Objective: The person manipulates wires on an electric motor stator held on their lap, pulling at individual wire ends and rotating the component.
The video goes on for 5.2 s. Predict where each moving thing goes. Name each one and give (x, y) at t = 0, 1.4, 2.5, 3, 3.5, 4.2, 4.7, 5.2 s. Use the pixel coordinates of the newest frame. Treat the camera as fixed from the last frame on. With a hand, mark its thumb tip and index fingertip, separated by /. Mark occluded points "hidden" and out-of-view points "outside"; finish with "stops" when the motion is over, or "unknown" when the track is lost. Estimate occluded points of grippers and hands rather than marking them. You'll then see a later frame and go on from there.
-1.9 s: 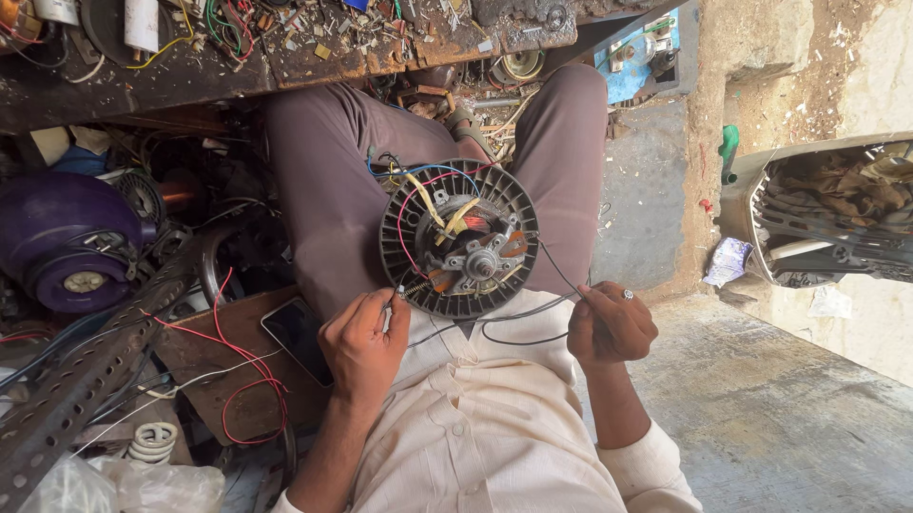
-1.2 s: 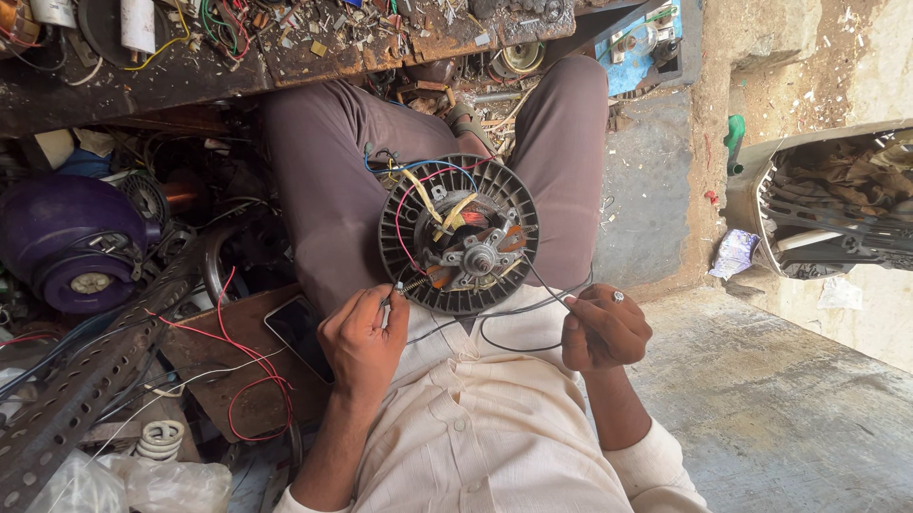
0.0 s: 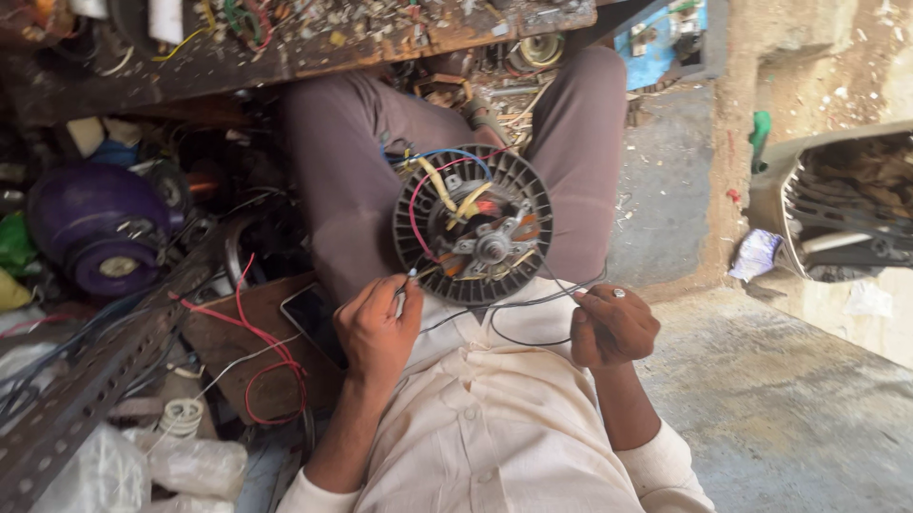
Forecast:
black test probe with wire: (401, 298) (406, 298) (404, 295) (404, 297) (404, 297) (405, 300) (384, 309) (421, 327)
left hand: (410, 281)/(404, 282) (414, 276)/(408, 279) (411, 276)/(405, 272) (411, 278)/(405, 274) (413, 280)/(406, 274) (413, 282)/(406, 281) (396, 294)/(393, 302) (436, 307)/(428, 309)

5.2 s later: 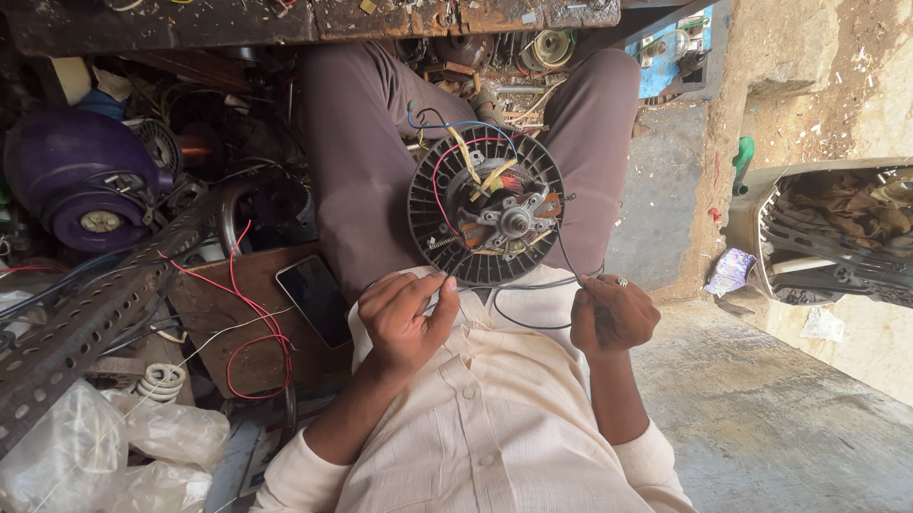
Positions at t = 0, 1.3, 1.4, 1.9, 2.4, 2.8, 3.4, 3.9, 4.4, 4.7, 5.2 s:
black test probe with wire: (578, 278) (599, 264) (593, 267) (590, 266) (585, 265) (587, 265) (584, 268) stops
right hand: (588, 282)/(587, 280) (606, 268)/(602, 265) (600, 270)/(593, 269) (590, 266)/(589, 267) (585, 266)/(584, 267) (586, 266)/(585, 266) (582, 269)/(585, 268) stops

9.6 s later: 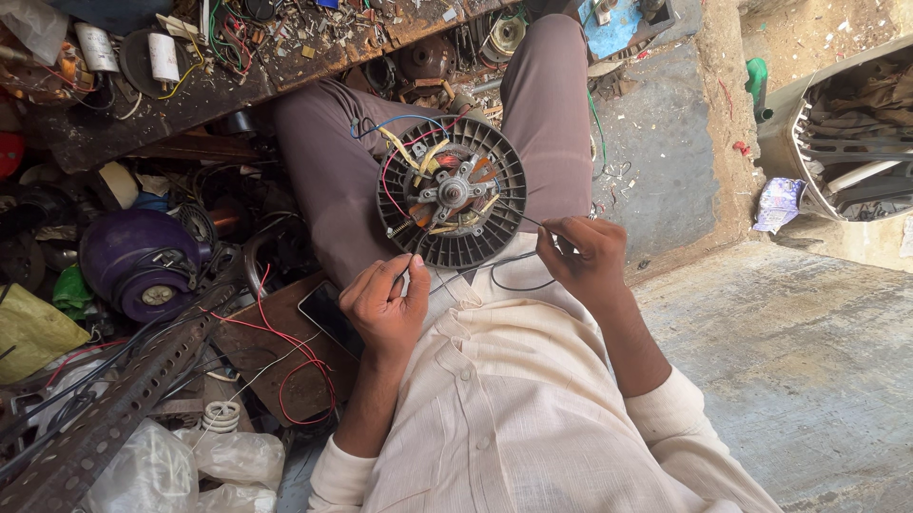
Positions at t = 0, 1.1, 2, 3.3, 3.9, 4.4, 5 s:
black test probe with wire: (405, 276) (402, 275) (399, 277) (385, 274) stops
left hand: (415, 256)/(410, 258) (412, 254)/(405, 258) (409, 255)/(404, 258) (394, 256)/(383, 265) stops

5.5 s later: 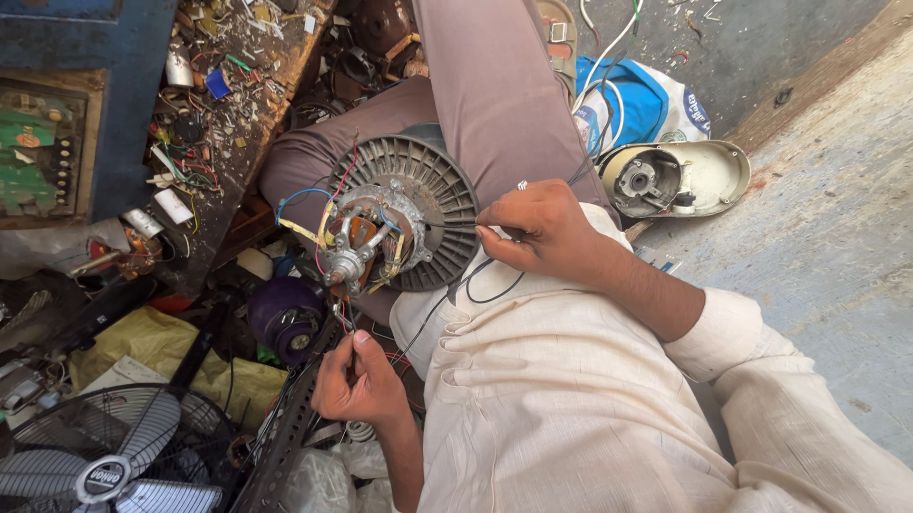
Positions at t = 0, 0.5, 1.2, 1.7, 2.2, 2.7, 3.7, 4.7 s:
black test probe with wire: (354, 349) (356, 348) (370, 349) (377, 344) (375, 348) (373, 344) (364, 353) (386, 343)
black test probe with wire: (492, 228) (490, 231) (490, 240) (512, 223) (473, 279) (453, 295) (406, 308) (482, 272)
left hand: (355, 330)/(356, 333) (358, 330)/(359, 331) (370, 328)/(368, 329) (376, 324)/(372, 327) (373, 330)/(367, 335) (370, 327)/(361, 332) (364, 338)/(358, 344) (389, 337)/(394, 338)
right hand: (480, 234)/(485, 231) (478, 239)/(481, 235) (483, 242)/(484, 238) (511, 223)/(515, 221) (470, 276)/(470, 274) (462, 289)/(442, 294) (414, 310)/(406, 316) (463, 281)/(473, 269)

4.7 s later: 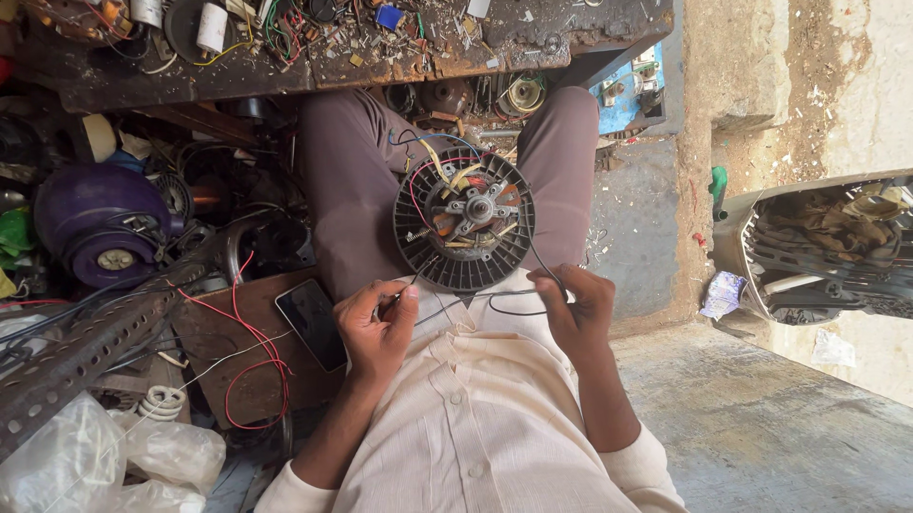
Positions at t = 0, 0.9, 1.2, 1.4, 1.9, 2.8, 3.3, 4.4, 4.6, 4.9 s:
black test probe with wire: (399, 294) (395, 285) (397, 283) (400, 277) (396, 273) (397, 276) stops
black test probe with wire: (553, 279) (533, 291) (533, 290) (529, 287) (529, 288) (526, 287) (525, 286) (524, 287) (522, 283) (521, 279)
left hand: (412, 289)/(409, 293) (408, 272)/(404, 282) (413, 268)/(409, 276) (413, 265)/(407, 274) (409, 260)/(402, 271) (409, 263)/(405, 274) stops
right hand: (537, 277)/(536, 276) (527, 289)/(527, 293) (526, 288)/(528, 295) (524, 287)/(526, 295) (524, 287)/(527, 294) (524, 289)/(524, 294) (522, 288)/(524, 294) (521, 289)/(523, 297) (517, 287)/(524, 296) (516, 282)/(521, 291)

